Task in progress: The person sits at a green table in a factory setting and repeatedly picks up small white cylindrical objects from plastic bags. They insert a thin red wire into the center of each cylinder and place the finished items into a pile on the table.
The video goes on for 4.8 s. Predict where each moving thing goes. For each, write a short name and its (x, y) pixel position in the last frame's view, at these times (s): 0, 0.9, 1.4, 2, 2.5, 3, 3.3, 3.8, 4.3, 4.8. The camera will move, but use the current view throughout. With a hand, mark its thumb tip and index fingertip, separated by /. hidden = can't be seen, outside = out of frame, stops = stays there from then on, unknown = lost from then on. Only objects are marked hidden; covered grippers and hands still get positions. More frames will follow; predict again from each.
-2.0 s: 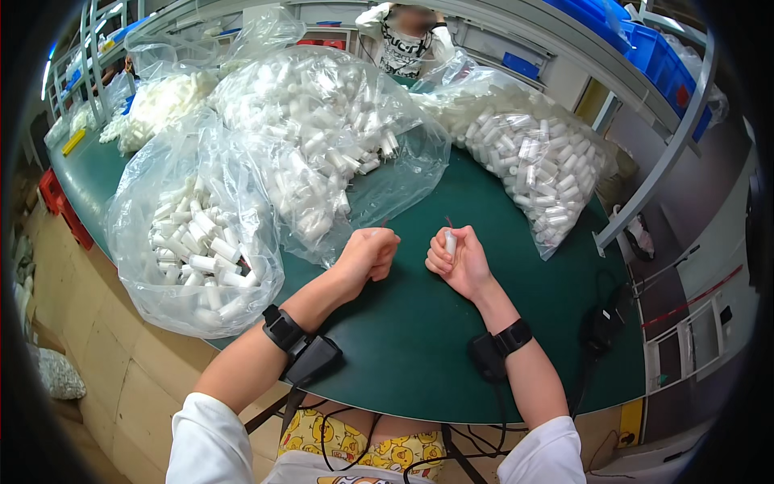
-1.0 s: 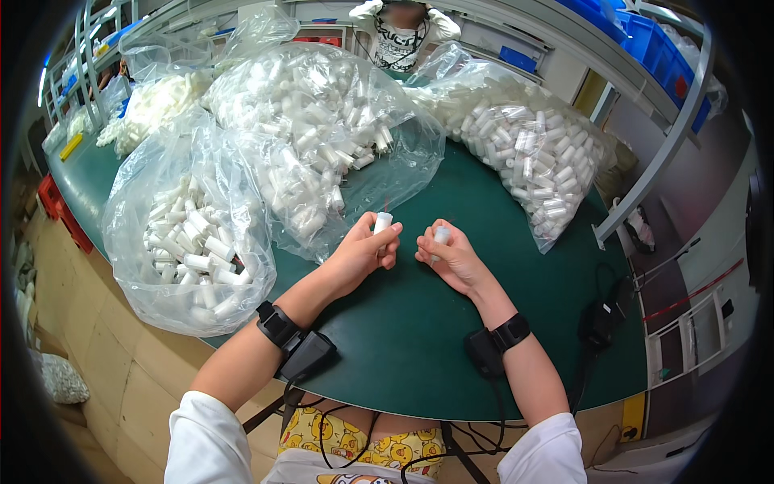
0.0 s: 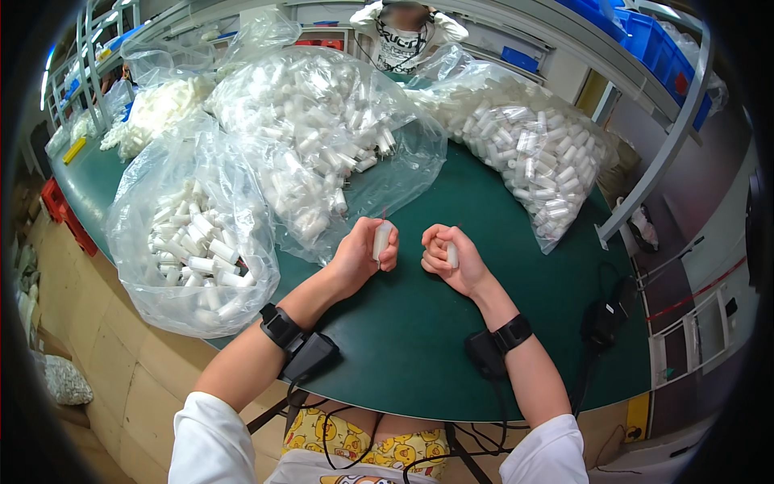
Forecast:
white cylinder with red wire: (381, 240) (375, 190) hidden hidden hidden hidden hidden hidden hidden hidden
white cylinder with red wire: (451, 253) (408, 188) hidden hidden hidden hidden hidden hidden hidden hidden
white cylinder with red wire: hidden hidden hidden hidden hidden hidden (410, 176) (411, 203) (422, 197) (420, 206)
white cylinder with red wire: hidden hidden hidden hidden hidden (389, 162) (391, 190) (374, 215) (363, 203) (363, 203)
left hand: (381, 215)/(390, 241) (382, 208)/(400, 220) (420, 233)/(424, 238) (414, 240)/(419, 247) (410, 238)/(414, 246) (410, 238)/(413, 243) (391, 215)/(397, 213) (387, 220)/(377, 216) (393, 229)/(387, 224) (395, 238)/(390, 226)
right hand: (440, 230)/(430, 244) (379, 186)/(384, 175) (239, 167)/(246, 175) (367, 180)/(383, 136) (372, 171)/(388, 144) (397, 168)/(399, 159) (400, 182)/(396, 182) (401, 209)/(394, 205) (411, 205)/(402, 202) (427, 206)/(407, 203)

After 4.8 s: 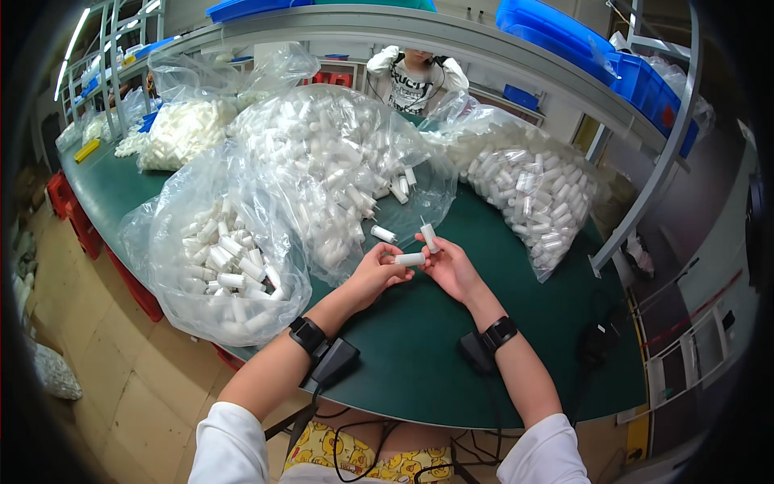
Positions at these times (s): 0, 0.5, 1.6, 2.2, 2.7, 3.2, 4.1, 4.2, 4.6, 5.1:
white cylinder with red wire: (409, 259) (415, 258) hidden (449, 254) (434, 257) (414, 273) (399, 263) (396, 263) (393, 266) (401, 271)
white cylinder with red wire: (429, 238) (445, 235) hidden (456, 238) (444, 241) (426, 251) (432, 256) (434, 256) (443, 265) (439, 258)
left hand: (407, 266)/(402, 256) (411, 252)/(415, 256) (441, 260)/(436, 254) (428, 283)/(422, 280) (430, 266)/(416, 259) (407, 253)/(419, 269) (397, 244)/(409, 258) (396, 244)/(406, 259) (404, 253)/(407, 262) (406, 247)/(424, 261)
right hand: (436, 239)/(418, 236) (455, 233)/(445, 222) (452, 238)/(454, 219) (449, 241)/(451, 225) (435, 251)/(442, 229) (416, 264)/(420, 243) (426, 255)/(427, 255) (427, 253)/(428, 255) (437, 247)/(441, 267) (446, 239)/(435, 261)

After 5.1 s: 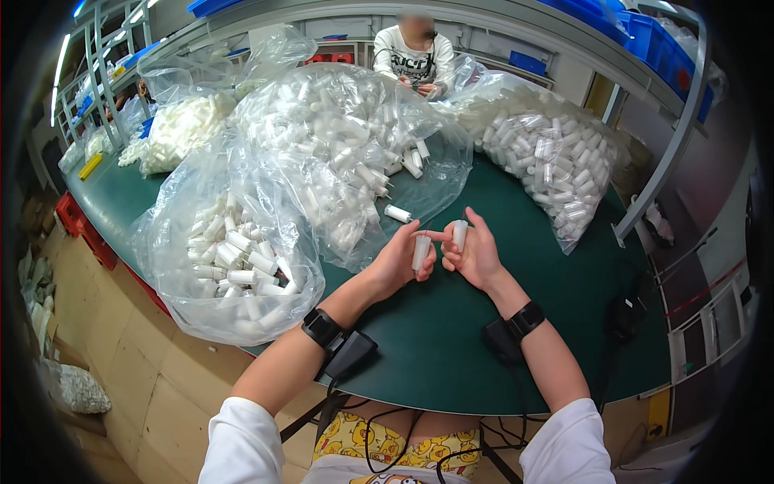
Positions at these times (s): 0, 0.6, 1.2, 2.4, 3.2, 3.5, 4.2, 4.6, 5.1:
white cylinder with red wire: (420, 252) (420, 255) (435, 226) hidden hidden hidden hidden hidden hidden
partly filled clear bag of white cylinders: (233, 248) (233, 248) (233, 248) (250, 271) (244, 242) (228, 214) hidden hidden hidden
left hand: (424, 225)/(444, 239) (427, 242)/(441, 236) (421, 202)/(417, 201) (167, 374)/(173, 377) (218, 365)/(213, 369) (221, 370)/(214, 372) (228, 370)/(216, 367) (225, 367)/(216, 363) (221, 367)/(217, 368)
right hand: (465, 213)/(455, 238) (461, 220)/(460, 246) (436, 230)/(429, 227) (314, 394)/(297, 371) (309, 372)/(297, 351) (297, 359)/(287, 339) (288, 350)/(279, 333) (284, 341)/(275, 326) (283, 344)/(274, 330)

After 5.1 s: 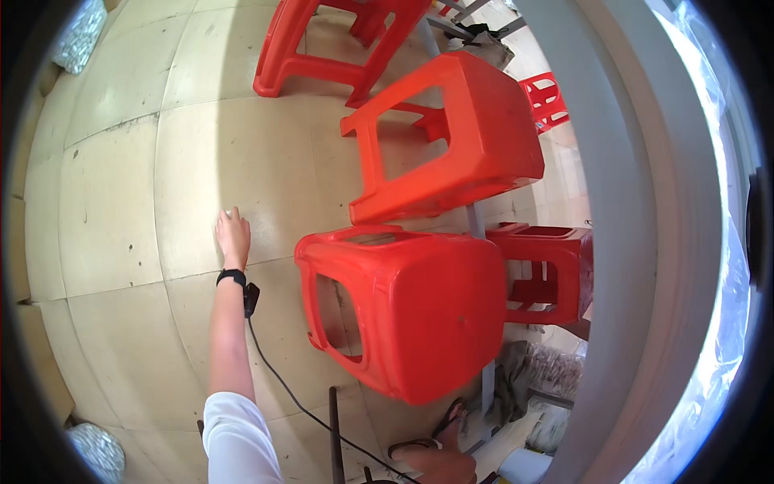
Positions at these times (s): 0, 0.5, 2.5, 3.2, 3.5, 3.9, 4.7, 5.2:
small white plastic cylinder shell: (230, 213) (249, 262) hidden (723, 161) hidden hidden hidden hidden
partly filled clear bag of white cylinders: hidden (604, 387) (584, 425) (606, 400) stops
left hand: (241, 220)/(235, 213) (250, 252)/(241, 246) unknown

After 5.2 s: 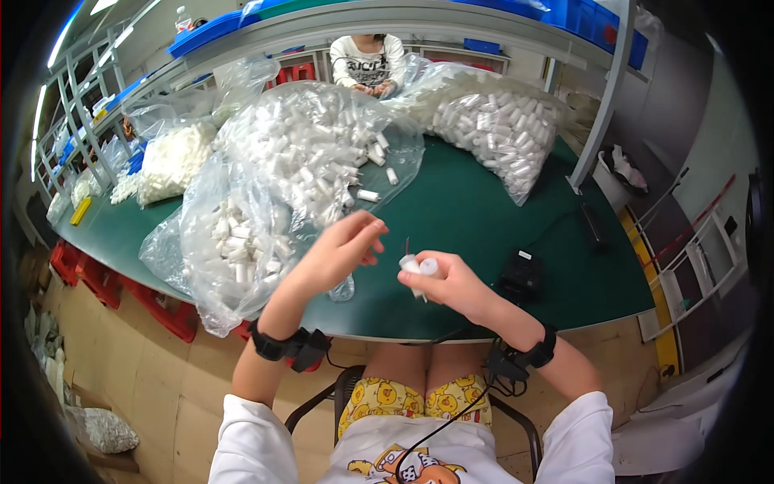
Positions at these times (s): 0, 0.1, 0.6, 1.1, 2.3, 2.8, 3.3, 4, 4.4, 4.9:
white cylinder with red wire: (411, 269) (433, 246) (433, 222) (423, 223) (370, 208) (265, 162) (166, 121) (424, 218) (423, 222) (425, 228)
white cylinder with red wire: (428, 267) (449, 246) (461, 226) (467, 231) (563, 220) (571, 201) (574, 199) (459, 218) (453, 236) (461, 237)
black box with cables: (520, 273) (520, 273) (520, 273) (520, 273) (560, 222) (567, 205) stops
left hand: (379, 225)/(385, 235) (403, 220)/(413, 232) (430, 212)/(434, 209) (416, 204)/(436, 217) (351, 183)/(373, 212) (107, 114)/(130, 143) (165, 102)/(190, 105) (425, 197)/(432, 216) (421, 204)/(426, 227) (432, 218)/(427, 234)
right hand: (402, 277)/(406, 279) (423, 253)/(425, 255) (447, 225)/(445, 228) (468, 218)/(458, 224) (556, 232)/(560, 213) (556, 209)/(557, 190) (565, 207)/(572, 190) (468, 192)/(453, 218) (454, 213)/(454, 242) (453, 222)/(461, 240)

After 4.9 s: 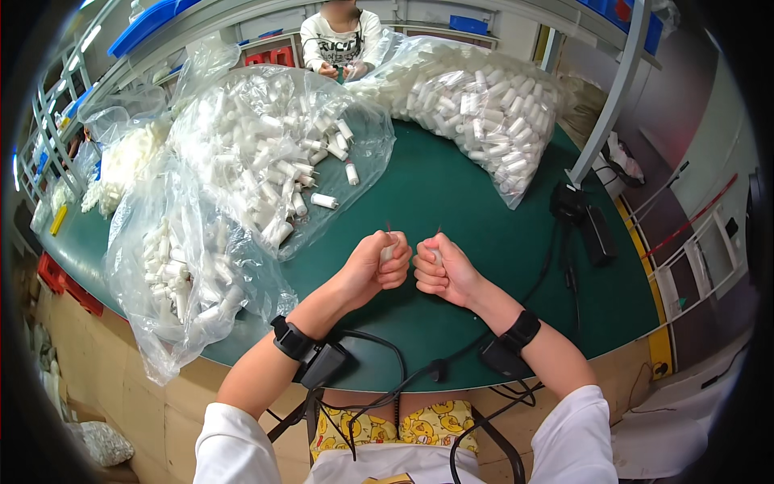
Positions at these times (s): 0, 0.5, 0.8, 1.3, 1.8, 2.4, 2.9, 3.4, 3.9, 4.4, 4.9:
white cylinder with red wire: (388, 249) (389, 241) (383, 232) (381, 236) (375, 241) (374, 231) (380, 233) (379, 235) (378, 237) (379, 240) (383, 241)
white cylinder with red wire: (437, 255) (423, 244) (423, 244) (433, 246) (435, 248) (431, 248) (443, 256) (442, 259) (436, 263) (435, 258) (437, 255)
left hand: (397, 236)/(390, 258) (380, 218)/(404, 239) (376, 213)/(398, 225) (377, 212)/(393, 235) (383, 219)/(379, 244) (372, 213)/(390, 228) (379, 214)/(391, 225) (372, 217)/(390, 226) (369, 217)/(390, 231) (369, 214)/(399, 232) (379, 217)/(402, 238)
right hand: (427, 237)/(437, 259) (432, 230)/(408, 240) (420, 246)/(411, 237) (420, 242)/(407, 238) (440, 227)/(434, 252) (441, 221)/(432, 255) (453, 212)/(440, 258) (430, 228)/(444, 260) (422, 247)/(439, 266) (421, 234)/(435, 259) (440, 217)/(424, 255)

